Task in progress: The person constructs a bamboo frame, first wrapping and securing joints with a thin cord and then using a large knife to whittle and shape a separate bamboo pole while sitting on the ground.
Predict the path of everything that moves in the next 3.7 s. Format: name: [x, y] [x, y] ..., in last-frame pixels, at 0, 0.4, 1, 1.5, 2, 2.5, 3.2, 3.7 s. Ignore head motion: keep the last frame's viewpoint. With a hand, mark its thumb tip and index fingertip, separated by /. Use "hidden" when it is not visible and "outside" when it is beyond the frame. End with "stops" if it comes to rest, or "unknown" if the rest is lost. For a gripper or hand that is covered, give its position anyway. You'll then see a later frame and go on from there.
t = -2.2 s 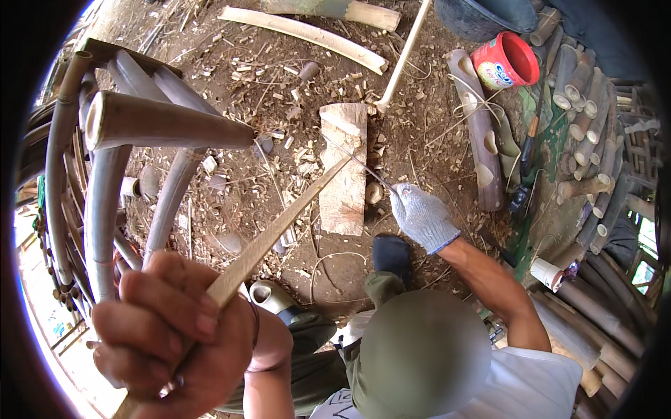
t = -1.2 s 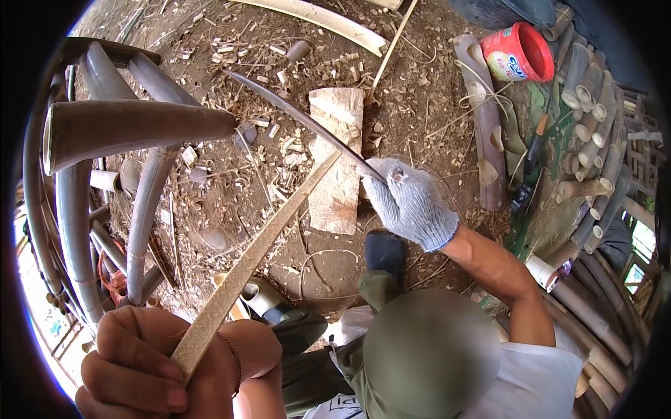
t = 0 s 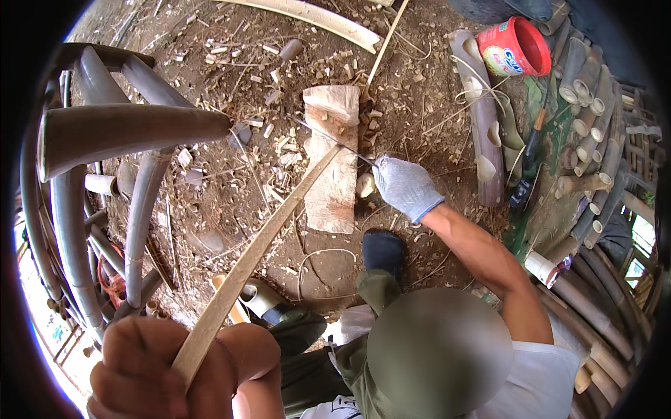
large machete knife: [338, 142] [355, 151] [357, 125] [414, 176] [381, 156] [324, 147] [322, 140] [358, 154]
long thin bamboo slat: [239, 278] [203, 255] [179, 209] [135, 223] [174, 292] [228, 279] [226, 279] [217, 273]
left hand: outside [89, 384]/[98, 360] [172, 206]/[170, 162] [125, 228]/[168, 178] [149, 321]/[191, 247] [232, 292]/[240, 248] [228, 292]/[239, 253] [227, 261]/[241, 230]
right hand: [373, 171]/[378, 171] [380, 187]/[384, 187] [380, 180]/[383, 186] [416, 221]/[416, 221] [406, 212]/[407, 201] [375, 195]/[372, 184] [374, 197]/[375, 194] [382, 185]/[388, 188]

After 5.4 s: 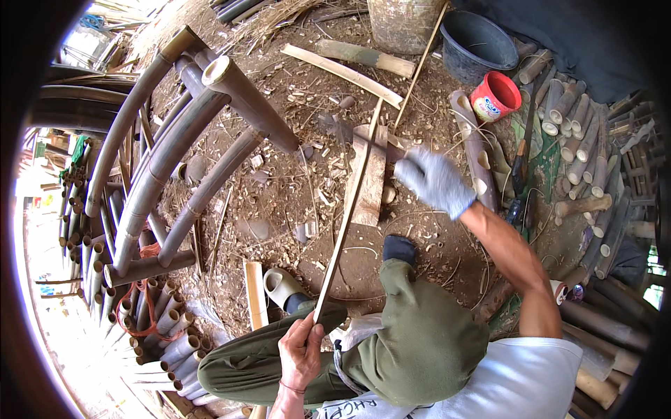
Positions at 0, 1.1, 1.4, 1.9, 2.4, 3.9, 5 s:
large machete knife: [369, 144] [389, 107] [368, 137] [328, 199] [368, 137] [412, 78] [314, 224]
long thin bamboo slat: [344, 230] [359, 215] [314, 224] [336, 208] [342, 245] [199, 218] [313, 201]
left hand: [321, 325]/[319, 312] [337, 314]/[341, 290] [303, 318]/[320, 299] [322, 247]/[341, 224] [307, 341]/[330, 320] [268, 310]/[273, 302] [318, 248]/[318, 235]
right hand: [397, 174]/[410, 171] [407, 140]/[420, 147] [438, 116]/[440, 139] [366, 211]/[384, 197] [401, 155]/[414, 160] [424, 108]/[425, 132] [344, 237]/[368, 220]

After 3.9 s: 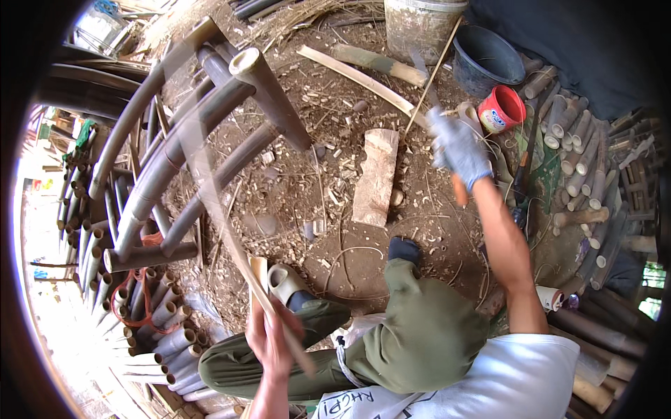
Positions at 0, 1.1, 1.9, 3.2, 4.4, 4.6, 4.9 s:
large machete knife: [428, 86] [328, 218] [448, 76] [396, 89] [354, 143] [313, 220] [328, 188]
long thin bamboo slat: [215, 204] [330, 196] [350, 228] [309, 238] [313, 243] [324, 213] [328, 233]
left hand: [280, 300]/[284, 293] [332, 241]/[331, 230] [322, 318]/[322, 303] [300, 313]/[315, 291] [312, 299]/[321, 279] [320, 243]/[338, 238] [326, 274]/[341, 268]
right hand: [438, 115]/[436, 137] [358, 232]/[381, 217] [442, 119]/[444, 135] [427, 123]/[433, 142] [387, 174]/[401, 174] [352, 237]/[372, 216] [360, 207]/[382, 193]

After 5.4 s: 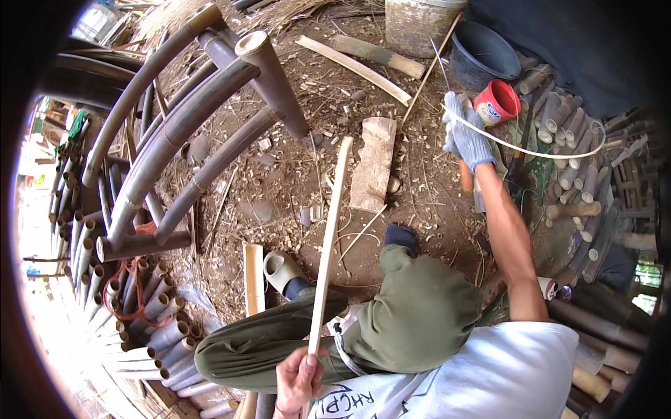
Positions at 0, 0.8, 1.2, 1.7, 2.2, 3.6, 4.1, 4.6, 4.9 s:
large machete knife: [442, 71] [312, 192] [351, 144] [396, 162] hidden hidden hidden hidden hidden
long thin bamboo slat: [324, 267] [312, 250] [322, 253] [51, 202] [125, 183] [180, 151] [175, 159] [159, 163] [161, 160]
left hand: [313, 350]/[327, 346] [315, 221]/[326, 219] [328, 256]/[337, 258] unknown
right hand: [438, 98]/[433, 125] [346, 210]/[370, 191] [378, 143]/[393, 154] [408, 188]/[418, 174] [171, 114]/[163, 82] [216, 72]/[257, 68] [209, 68]/[220, 46] [173, 122]/[169, 113] [167, 120]/[163, 112]

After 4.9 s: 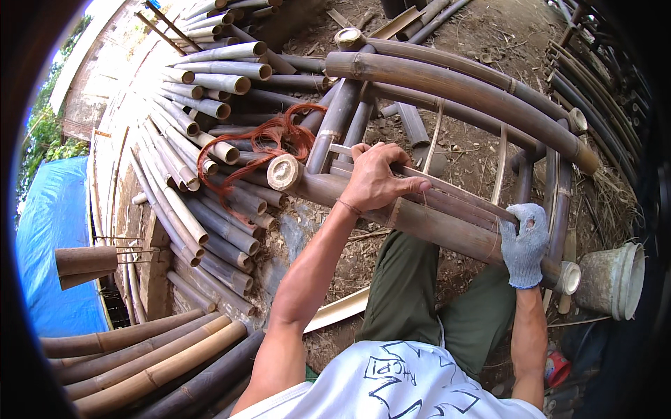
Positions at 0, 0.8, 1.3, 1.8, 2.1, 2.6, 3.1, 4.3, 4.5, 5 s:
large machete knife: hidden hidden hidden hidden hidden hidden [488, 350] [487, 343] [493, 350] [503, 331]
long thin bamboo slat: [440, 185] [453, 191] [453, 191] [453, 191] [453, 191] [453, 191] [453, 191] hidden hidden hidden
thin bamboo slat with dark back: [551, 186] [551, 186] [551, 186] [551, 186] [551, 186] hidden hidden [504, 287] [486, 317] [481, 339]
left hand: [430, 194]/[404, 169] [425, 176]/[406, 152] [425, 177]/[419, 145] [402, 174]/[387, 173] [394, 169]/[385, 155] [409, 172]/[398, 167] [523, 288]/[543, 278] [562, 355]/[543, 352] [542, 374]/[525, 363] [532, 377]/[515, 369]
right hand: [503, 215]/[512, 213] [499, 220]/[515, 198] [435, 204]/[452, 171] [506, 252]/[533, 220] [532, 241]/[541, 227] [469, 383]/[465, 389] [471, 377]/[478, 380] [470, 363]/[485, 362] [473, 369]/[479, 365] [489, 358]/[492, 355]

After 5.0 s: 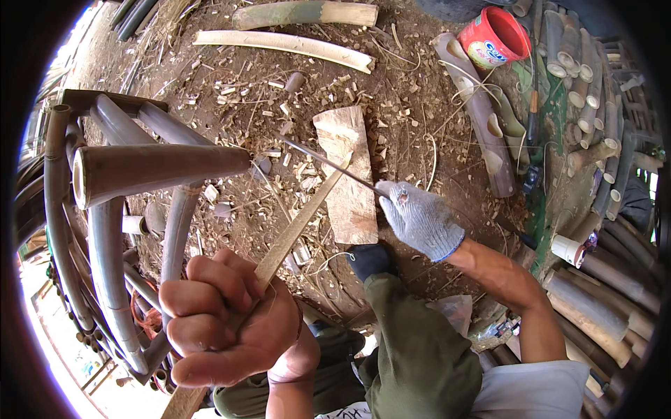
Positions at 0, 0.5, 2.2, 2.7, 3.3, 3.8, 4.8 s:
large machete knife: [338, 168] [320, 179] [341, 170] [318, 170] [366, 168] [432, 37] [358, 199]
thin bamboo slat with dark back: [252, 288] [255, 286] [253, 290] [248, 291] [249, 295] [320, 256] [256, 284]
left hand: [162, 379]/[224, 333] [150, 357]/[221, 332] [274, 250]/[292, 258] [275, 245]/[294, 251] [280, 251]/[299, 257] [327, 272]/[330, 268] [278, 280]/[263, 276]
right hand: [386, 202]/[385, 192] [377, 195]/[382, 191] [389, 199]/[389, 192] [377, 202]/[379, 196] [391, 183]/[405, 185] [386, 95]/[377, 111] [396, 224]/[400, 222]

